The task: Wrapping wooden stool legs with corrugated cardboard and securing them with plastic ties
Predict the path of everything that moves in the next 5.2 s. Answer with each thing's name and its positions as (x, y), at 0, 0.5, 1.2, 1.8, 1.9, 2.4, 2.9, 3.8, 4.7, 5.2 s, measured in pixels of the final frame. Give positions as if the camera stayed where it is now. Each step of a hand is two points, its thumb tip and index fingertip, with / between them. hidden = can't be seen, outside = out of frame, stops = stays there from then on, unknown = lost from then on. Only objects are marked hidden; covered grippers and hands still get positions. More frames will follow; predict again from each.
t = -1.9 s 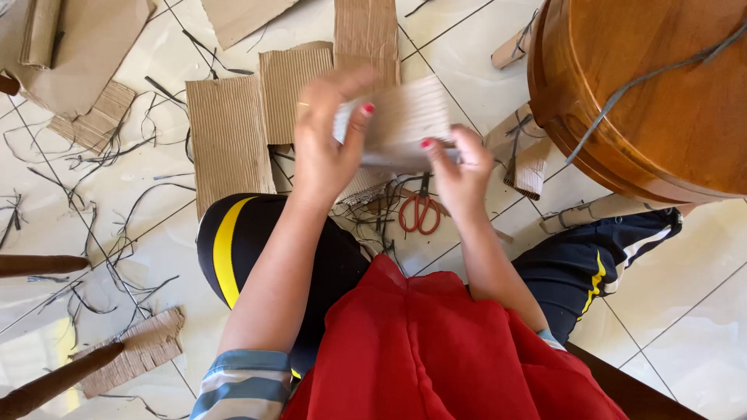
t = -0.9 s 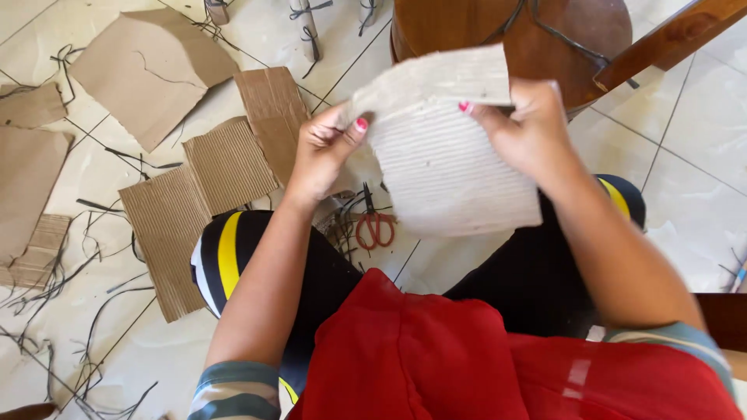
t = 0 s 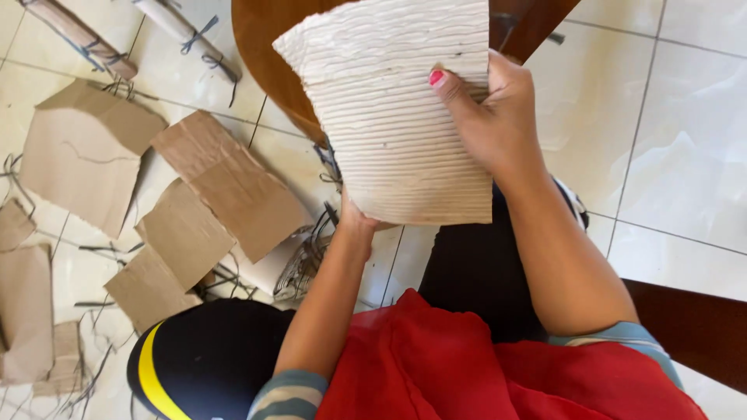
corrugated cardboard sheet: (399, 114) (372, 116) (385, 24) (345, 64) (351, 59) (386, 80) (360, 69) (277, 82) (287, 29) (292, 13)
round-seat wooden chair: (303, 47) (302, 16) (75, 72) stops
long grey plastic tie: (327, 157) (327, 157) (200, 49) (151, 60) stops
left hand: (361, 149)/(391, 146) (273, 152)/(303, 139) (120, 112)/(113, 100) (229, 101)/(180, 46) (246, 115)/(170, 56) (229, 131)/(223, 99) (253, 122)/(249, 26) (271, 122)/(256, 89) (314, 61)/(310, 34) (322, 127)/(322, 87)
right hand: (433, 79)/(435, 69) (418, 87)/(429, 99) outside (399, 60)/(401, 60) (386, 81)/(391, 93) (392, 156)/(397, 93) (371, 178)/(332, 199) (275, 81)/(312, 49) (332, 91)/outside (292, 37)/outside

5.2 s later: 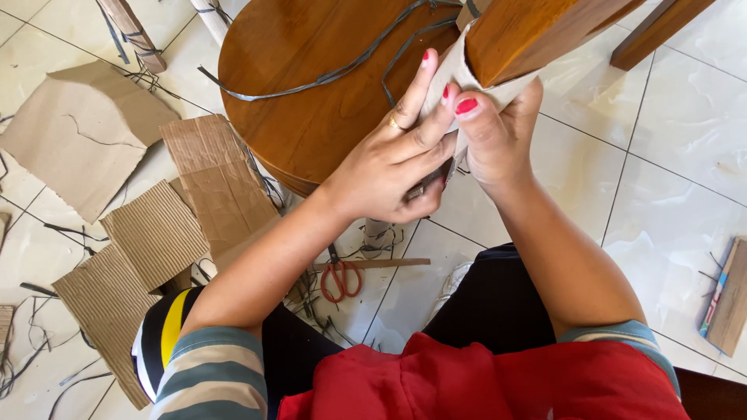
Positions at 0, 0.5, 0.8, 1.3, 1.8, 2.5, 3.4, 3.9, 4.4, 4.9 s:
corrugated cardboard sheet: (465, 87) (445, 115) (450, 117) (441, 112) (438, 113) (458, 104) (542, 128) (531, 129) (542, 130) (529, 113)
left hand: (437, 170)/(464, 141) (425, 160)/(439, 68) (444, 158)/(437, 74) (403, 132)/(420, 71) (432, 174)/(404, 99) (428, 162)/(407, 87) (375, 187)/(356, 89) (373, 153)/(379, 89) (370, 124)/(366, 126) (371, 166)/(363, 156)
right hand: (465, 103)/(488, 66) (467, 98)/(470, 64) (458, 100)/(465, 53) (457, 91)/(459, 67) (463, 83)/(475, 50) unknown

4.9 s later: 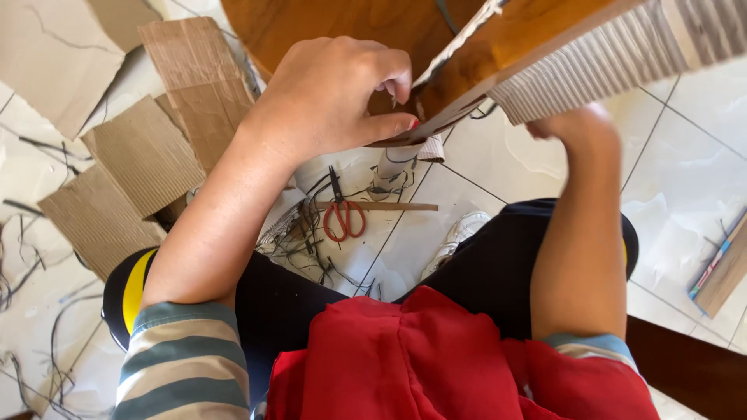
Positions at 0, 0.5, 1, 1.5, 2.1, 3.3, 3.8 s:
grey plastic tie: hidden hidden hidden hidden hidden (279, 198) (297, 193)
left hand: (404, 111)/(396, 96) (361, 110)/(361, 123) (310, 28)/(311, 26) (297, 111)/(304, 111) (240, 193)/(243, 130) (255, 208)/(239, 189) (259, 215)/(248, 198)
right hand: (526, 119)/(531, 128) (379, 218)/(372, 203) (352, 243)/(353, 228) (346, 240)/(345, 225) (316, 219)/(314, 212) (306, 201)/(298, 197) (304, 216)/(300, 208)

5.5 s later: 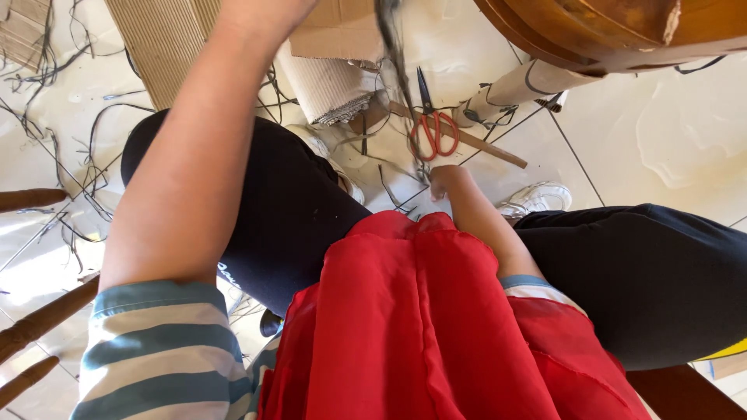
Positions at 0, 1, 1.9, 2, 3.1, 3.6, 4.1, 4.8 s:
corrugated cardboard sheet: outside outside outside outside (744, 72) (745, 99) (703, 86) (669, 46)
grey plastic tie: (399, 76) (368, 167) (572, 97) (685, 137) outside outside outside hidden
right hand: (432, 192)/(437, 195) (396, 130)/(384, 126) (639, 148)/(632, 114) (687, 181)/(740, 111) outside outside outside outside

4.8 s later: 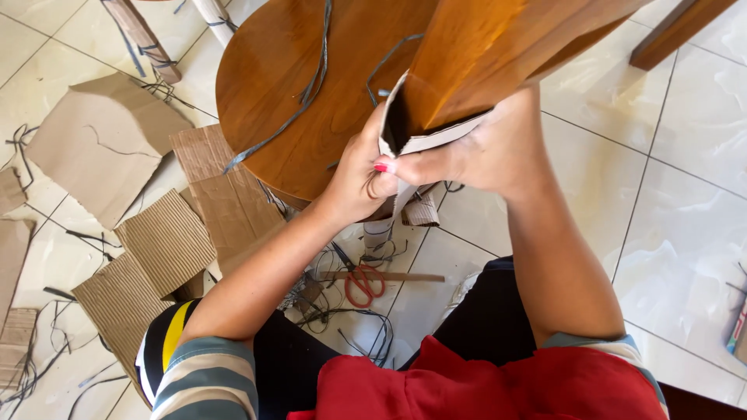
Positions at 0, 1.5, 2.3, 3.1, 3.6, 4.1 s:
corrugated cardboard sheet: (414, 140) (408, 155) (390, 134) (386, 143) (388, 126) (387, 113)
grey plastic tie: (391, 52) (323, 21) (323, 14) (309, 12) (283, 19) (271, 10)
left hand: (399, 182)/(405, 97) (391, 174)/(365, 56) (375, 177)/(375, 74) (385, 190)/(391, 99) (384, 194)/(375, 124) (393, 160)/(377, 125)
right hand: (398, 162)/(422, 90) (439, 171)/(402, 87) (386, 131)/(402, 77) (377, 124)/(415, 103) (397, 131)/(444, 74) (379, 122)/(439, 54)

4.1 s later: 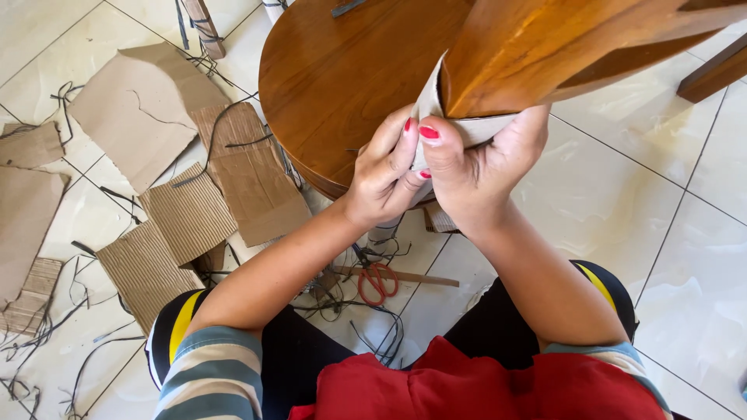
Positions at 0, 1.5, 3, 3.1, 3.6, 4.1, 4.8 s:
corrugated cardboard sheet: (438, 117) (439, 137) (431, 129) (430, 130) (435, 136) (438, 134) (444, 130)
grey plastic tie: (350, 6) hidden (526, 113) (525, 113) (499, 195) (490, 171) (394, 162)
left hand: (433, 164)/(426, 127) (415, 160)/(413, 60) (370, 177)/(427, 98) (391, 192)/(423, 96) (416, 169)/(428, 114) (420, 170)/(433, 113) (429, 166)/(421, 98)
right hand: (433, 123)/(503, 65) (467, 168)/(471, 116) (395, 157)/(420, 133) (393, 160)/(420, 145) (472, 162)/(460, 146) (517, 111)/(502, 90) (488, 182)/(485, 182)

